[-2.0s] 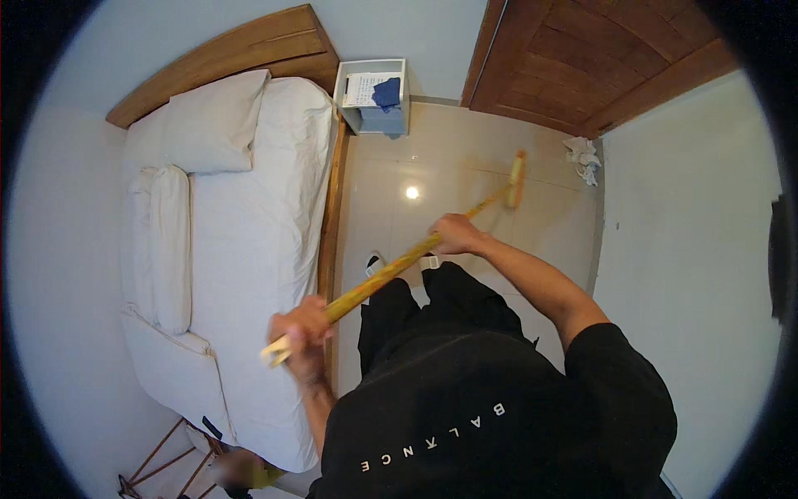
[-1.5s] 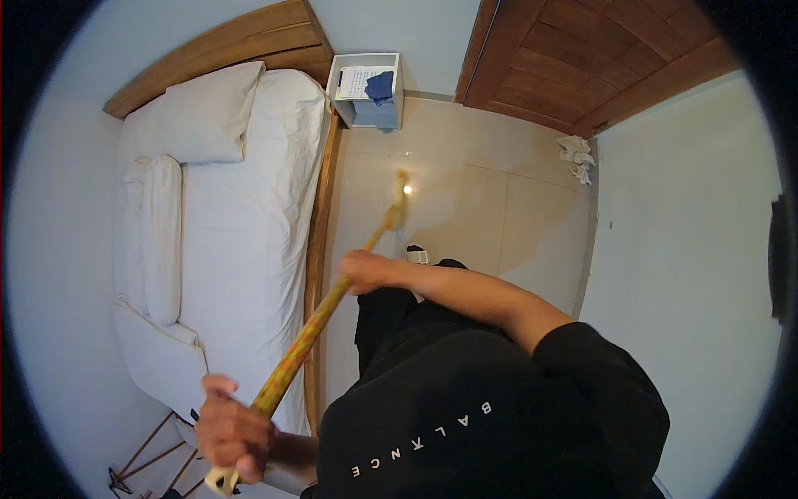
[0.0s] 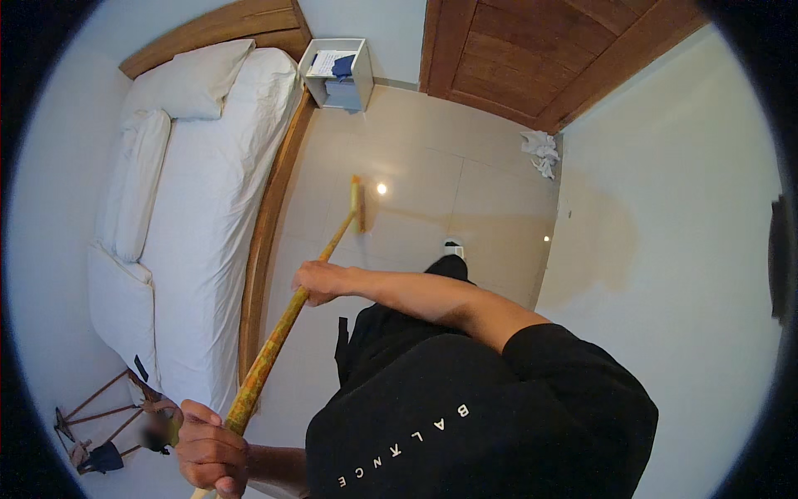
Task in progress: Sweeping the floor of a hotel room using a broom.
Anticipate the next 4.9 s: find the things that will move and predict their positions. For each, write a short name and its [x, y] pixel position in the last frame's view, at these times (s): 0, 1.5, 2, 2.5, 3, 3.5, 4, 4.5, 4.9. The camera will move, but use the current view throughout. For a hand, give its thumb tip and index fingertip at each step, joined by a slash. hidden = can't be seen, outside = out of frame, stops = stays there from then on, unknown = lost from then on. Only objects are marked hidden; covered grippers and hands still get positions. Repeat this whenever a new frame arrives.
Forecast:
yellow long-handled broom: [294, 309] [433, 155] [367, 106] [392, 75] [408, 15] [432, 10] outside [485, 27] [450, 5]
left hand: [224, 485]/[226, 470] [323, 111]/[329, 143] [286, 32]/[270, 70] [302, 8]/[297, 31] outside outside outside outside outside
right hand: [306, 299]/[309, 292] [438, 188]/[438, 186] [381, 148]/[382, 145] [419, 120]/[421, 118] [385, 55]/[392, 51] [403, 47]/[413, 48] [410, 46]/[412, 42] [480, 72]/[480, 67] [431, 50]/[434, 45]

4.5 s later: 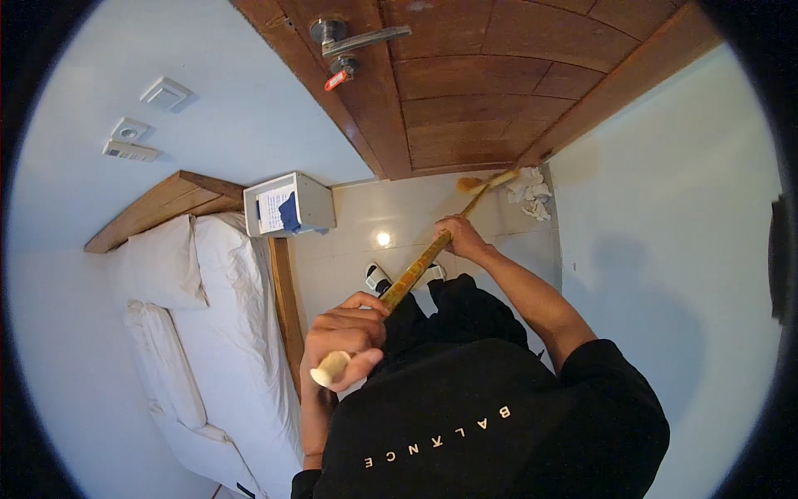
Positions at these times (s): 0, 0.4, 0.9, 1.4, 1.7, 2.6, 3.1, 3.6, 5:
yellow long-handled broom: [426, 258] [367, 286] [405, 275] [405, 304] [403, 310] [409, 388] [360, 495] [462, 429] [474, 461]
left hand: [378, 360]/[358, 362] [345, 480]/[298, 452] [305, 424]/[299, 399] [327, 418]/[319, 409] [277, 426]/[289, 426] [330, 490]/[338, 486] outside outside outside
right hand: [440, 244]/[437, 239] [372, 270]/[373, 265] [424, 255]/[421, 252] [423, 290]/[424, 285] [426, 291]/[429, 284] [431, 344]/[434, 337] [360, 462]/[358, 457] [476, 381]/[476, 376] [470, 417]/[469, 412]

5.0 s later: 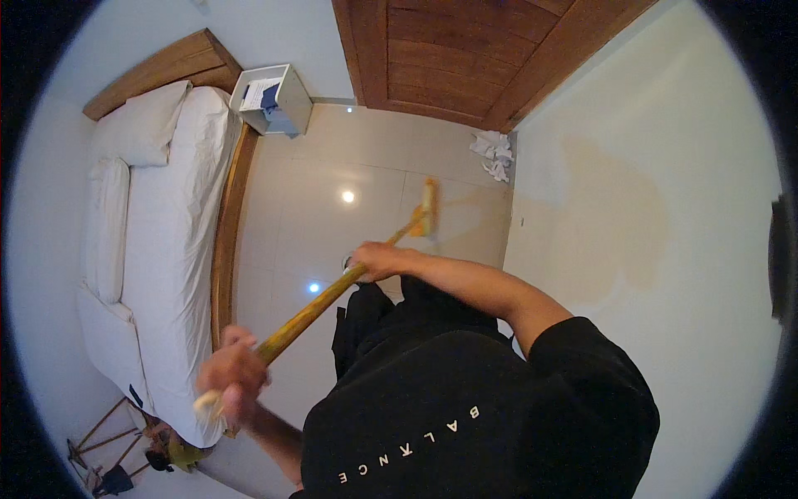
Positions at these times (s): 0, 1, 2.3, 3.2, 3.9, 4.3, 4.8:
yellow long-handled broom: [340, 286] [382, 259] [408, 252] [430, 210] [383, 259] [365, 228] [398, 217]
left hand: [237, 400]/[243, 389] [323, 359]/[319, 364] [233, 177]/[243, 209] [368, 191]/[345, 213] [310, 287]/[311, 307] [225, 166]/[222, 194] [320, 258]/[294, 249]
right hand: [362, 279]/[362, 274] [397, 247]/[396, 239] [409, 265]/[414, 262] [439, 219]/[442, 213] [412, 258]/[410, 250] [395, 252]/[398, 248] [415, 215]/[421, 213]

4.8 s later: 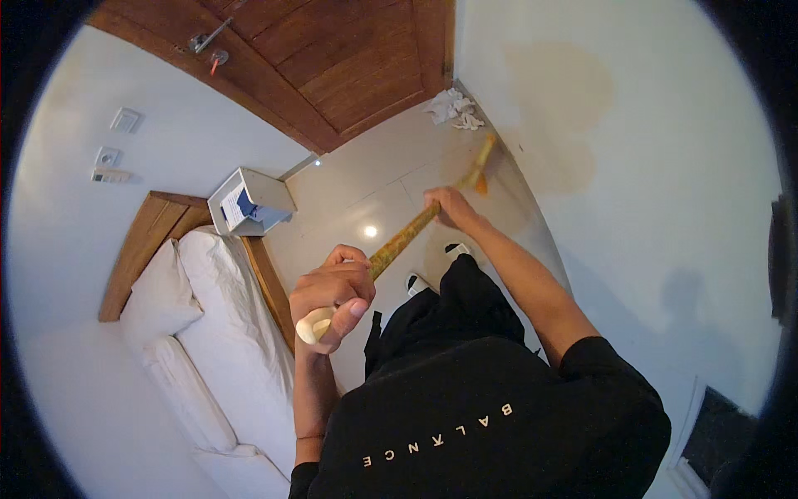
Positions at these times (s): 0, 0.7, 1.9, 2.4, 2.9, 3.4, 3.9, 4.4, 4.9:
yellow long-handled broom: [414, 227] [424, 308] [514, 432] [506, 449] [502, 466] [449, 457] [393, 494] outside outside
left hand: [369, 310]/[346, 315] [360, 396]/[339, 388] outside outside outside outside outside outside outside
right hand: [429, 211]/[433, 207] [437, 288]/[442, 285] [491, 371]/[498, 369] [492, 420]/[495, 413] [485, 409]/[491, 406] [453, 403]/[459, 400] [412, 454]/[418, 455] [397, 449]/[404, 450] [387, 490]/[391, 489]

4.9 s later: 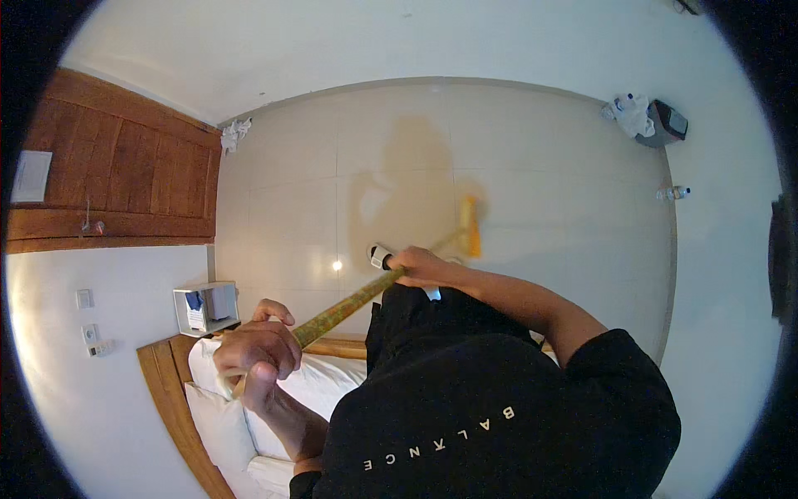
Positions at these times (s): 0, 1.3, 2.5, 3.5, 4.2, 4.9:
yellow long-handled broom: [378, 286] [276, 342] [431, 376] [485, 263] [591, 206] [628, 132]
left hand: [266, 375]/[268, 383] [163, 441]/[169, 429] [346, 436]/[340, 437] [491, 345]/[441, 343] [622, 186]/[600, 207] [718, 140]/[692, 132]
right hand: [399, 281]/[403, 274] [320, 318]/[324, 316] [453, 357]/[456, 348] [470, 259]/[477, 254] [571, 223]/[568, 215] [587, 161]/[585, 154]

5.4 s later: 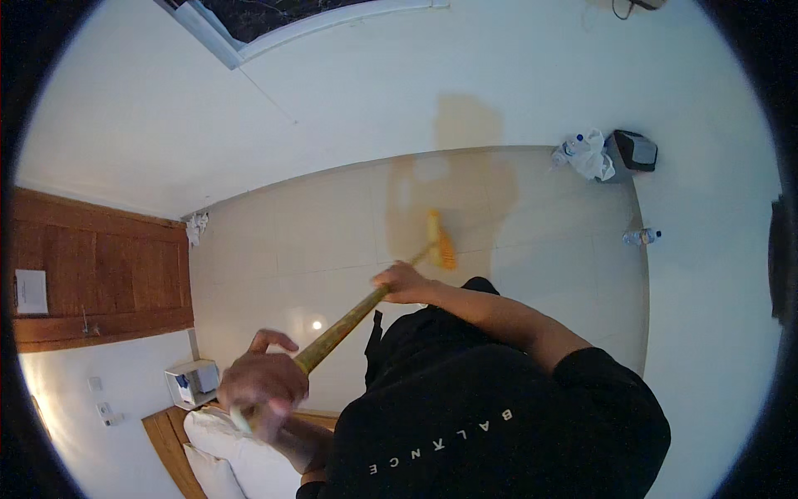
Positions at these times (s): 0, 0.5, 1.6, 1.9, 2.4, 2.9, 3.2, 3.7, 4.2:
yellow long-handled broom: [367, 306] [398, 262] [505, 178] [489, 189] [421, 207] [382, 260] [285, 257] [320, 228] [190, 233]
left hand: [289, 408]/[287, 407] [295, 395]/[294, 387] [487, 162]/[489, 187] [481, 177]/[487, 199] [575, 261]/[532, 294] [304, 294]/[330, 321] [273, 294]/[271, 319] [227, 241]/[245, 253] [127, 248]/[137, 259]
right hand: [384, 299]/[389, 291] [423, 260]/[421, 250] [510, 199]/[504, 192] [492, 203]/[487, 198] [408, 224]/[404, 219] [416, 253]/[409, 253] [305, 254]/[309, 249] [376, 224]/[377, 217] [236, 237]/[231, 232]

